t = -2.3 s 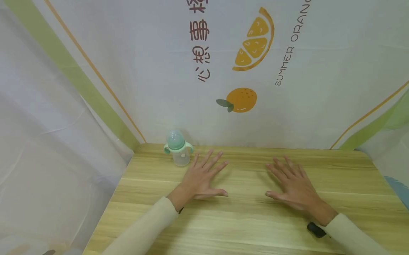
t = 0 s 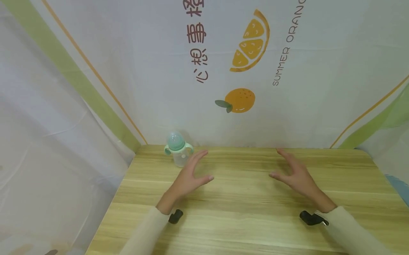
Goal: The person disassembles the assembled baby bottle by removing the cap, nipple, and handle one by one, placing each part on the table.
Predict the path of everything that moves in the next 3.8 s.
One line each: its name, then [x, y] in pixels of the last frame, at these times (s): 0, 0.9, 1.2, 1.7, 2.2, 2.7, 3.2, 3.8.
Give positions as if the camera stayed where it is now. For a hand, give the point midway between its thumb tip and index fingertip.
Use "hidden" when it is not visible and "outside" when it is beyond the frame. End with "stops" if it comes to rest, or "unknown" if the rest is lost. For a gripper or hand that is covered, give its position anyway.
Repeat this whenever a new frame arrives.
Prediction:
left hand: [208, 165] [178, 162] [169, 160] [160, 157] [158, 153] [167, 150] [173, 148] [176, 147]
right hand: [271, 161] [240, 166] [235, 163] [231, 156] [223, 155] [210, 153] [200, 151] [193, 154]

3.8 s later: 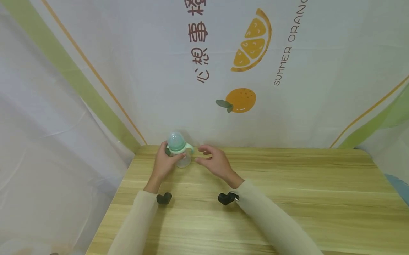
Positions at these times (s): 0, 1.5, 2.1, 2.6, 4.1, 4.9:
baby bottle with green handles: [180, 152] [186, 157] [188, 159] [190, 160] [203, 163] [212, 161]
clear dome bottle cap: [176, 140] [182, 145] [185, 147] [188, 148] [201, 150] [210, 150]
left hand: [176, 148] [182, 153] [186, 155] [189, 156] [201, 158] [210, 158]
right hand: [193, 154] [194, 156] [197, 157] [200, 158] [212, 160] [222, 158]

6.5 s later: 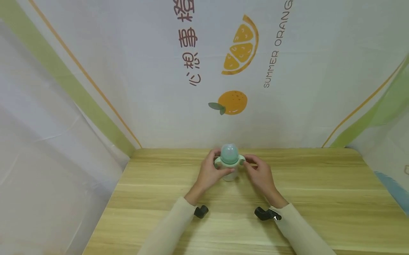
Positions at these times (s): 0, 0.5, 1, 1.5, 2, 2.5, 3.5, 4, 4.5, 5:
baby bottle with green handles: [229, 164] [236, 165] [241, 166] stops
clear dome bottle cap: [229, 152] [237, 153] [242, 154] stops
left hand: [226, 161] [233, 161] [237, 163] [239, 164] [234, 162] [238, 159] [241, 159] stops
right hand: [240, 160] [247, 161] [252, 162] [254, 163] [258, 161] [254, 154] [240, 155] stops

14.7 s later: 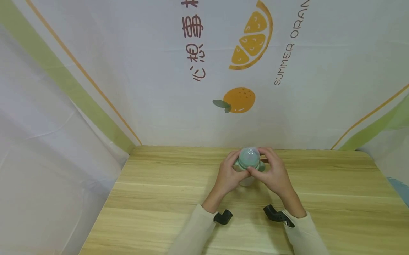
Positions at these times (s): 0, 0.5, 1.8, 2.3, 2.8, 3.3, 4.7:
clear dome bottle cap: [250, 156] [250, 156] [250, 155] [250, 154] [251, 154] [252, 153] [263, 148]
right hand: [247, 159] [246, 159] [247, 159] [248, 158] [248, 158] [250, 157] [260, 152]

